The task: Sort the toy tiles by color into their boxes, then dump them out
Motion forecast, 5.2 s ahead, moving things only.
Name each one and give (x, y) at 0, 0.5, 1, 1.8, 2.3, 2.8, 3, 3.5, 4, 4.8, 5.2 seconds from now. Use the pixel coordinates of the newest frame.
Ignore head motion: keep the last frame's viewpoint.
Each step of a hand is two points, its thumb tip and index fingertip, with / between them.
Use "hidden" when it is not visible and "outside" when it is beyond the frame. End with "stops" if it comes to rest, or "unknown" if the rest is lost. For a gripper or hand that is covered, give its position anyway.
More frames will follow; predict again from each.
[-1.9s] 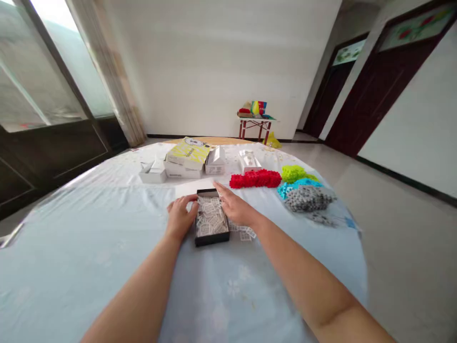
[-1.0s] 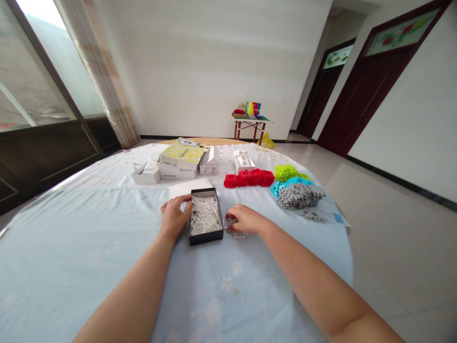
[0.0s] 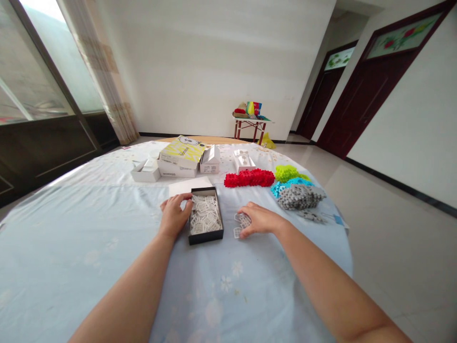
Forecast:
bunch of white tiles: (242, 223) (237, 212) (235, 212) (237, 217) (237, 220) (213, 192) (206, 203) hidden hidden hidden hidden
single white tile: hidden hidden hidden hidden hidden (244, 221) (244, 221) (244, 222) (243, 221) (211, 196) hidden
right hand: (241, 240)/(237, 214) (236, 222)/(235, 205) (236, 223)/(232, 206) (238, 225)/(234, 216) (238, 227)/(236, 218) (208, 192)/(211, 183) (217, 191)/(216, 185) (241, 227)/(241, 220) (239, 226)/(241, 221) (210, 198)/(213, 188) (197, 247)/(212, 202)

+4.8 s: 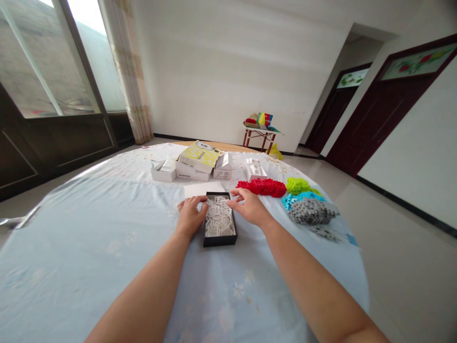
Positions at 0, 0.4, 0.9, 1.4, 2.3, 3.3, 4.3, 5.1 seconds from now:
black box: (219, 220) (218, 219) (225, 213) (229, 216) (237, 210) (234, 213) (243, 217) (243, 217)
left hand: (205, 204)/(208, 200) (206, 204)/(211, 199) (220, 208)/(216, 215) (228, 209)/(222, 221) (227, 205)/(228, 208) (209, 196)/(212, 204) (199, 192)/(195, 189) (197, 196)/(190, 181)
right hand: (227, 202)/(229, 193) (211, 248)/(227, 207) (247, 223)/(245, 202) (241, 243)/(235, 204) (244, 225)/(240, 208) (236, 215)/(234, 215) (262, 191)/(254, 197) (261, 197)/(254, 202)

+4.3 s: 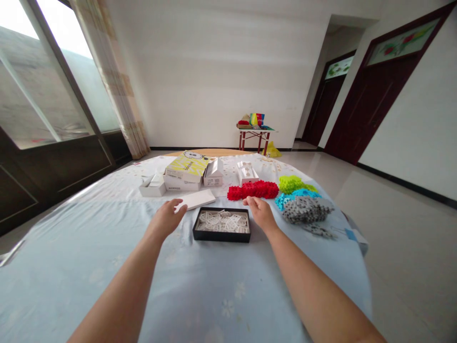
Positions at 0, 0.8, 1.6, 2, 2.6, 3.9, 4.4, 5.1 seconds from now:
flat white lid: (195, 200) (194, 193) (222, 218) stops
left hand: (186, 206)/(183, 203) (186, 209)/(180, 195) (205, 230)/(210, 206) (207, 229)/(208, 204) (209, 228)/(210, 210) (210, 225)/(209, 208) (210, 224)/(209, 208) (190, 208)/(191, 206)
right hand: (248, 197)/(243, 203) (251, 202)/(245, 208) (242, 211)/(241, 205) (242, 214)/(241, 204) (242, 217)/(240, 207) (242, 216)/(239, 208) (241, 215)/(239, 205) (245, 248)/(238, 206)

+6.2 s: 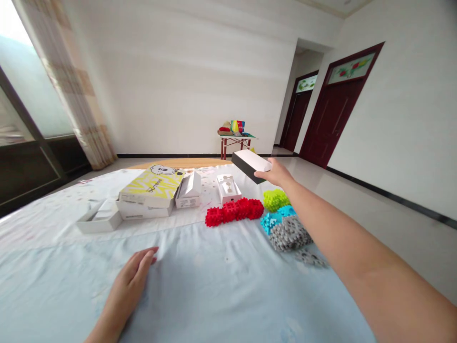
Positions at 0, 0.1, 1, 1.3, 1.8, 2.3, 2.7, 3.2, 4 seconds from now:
black box: (249, 168) (251, 171) (246, 188) (251, 190) stops
flat white lid: (253, 160) (254, 164) (248, 180) (251, 184) stops
yellow and white shoebox: (149, 203) (149, 203) (149, 203) (149, 203) (149, 203) (149, 203) (149, 203) (149, 206) (145, 253)
yellow cartoon shoebox lid: (154, 184) (154, 184) (154, 184) (154, 184) (154, 184) (154, 184) (154, 184) (154, 185) (151, 214)
left hand: (154, 254)/(158, 252) (154, 254)/(158, 252) (157, 255)/(163, 253) (159, 255)/(163, 252) (160, 254)/(166, 252) (161, 254)/(168, 253) (160, 255)/(168, 254) (159, 254)/(167, 254) (56, 287)/(81, 273)
right hand: (255, 174)/(267, 160) (253, 176)/(267, 164) (241, 179)/(244, 174) (200, 204)/(200, 196) (228, 191)/(231, 186) (184, 198)/(186, 194) (159, 205)/(164, 203) (160, 202)/(163, 201) (176, 247)/(178, 250)

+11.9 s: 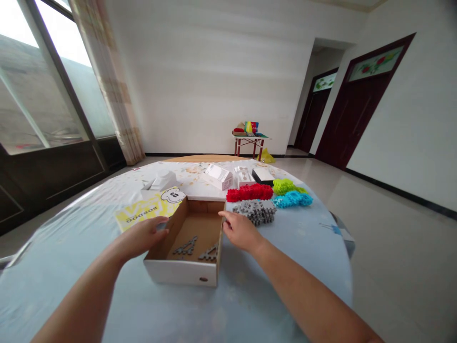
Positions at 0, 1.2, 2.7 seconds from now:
yellow and white shoebox: (190, 242) (202, 236) (202, 236)
row of grey square tiles: (255, 212) (245, 213) (264, 208)
handful of grey square tiles: hidden (239, 217) (196, 238)
left hand: (170, 229)/(169, 223) (182, 216)/(186, 209) (180, 213)/(181, 210)
right hand: (225, 223)/(218, 212) (241, 226)/(234, 205) (240, 227)/(232, 207)

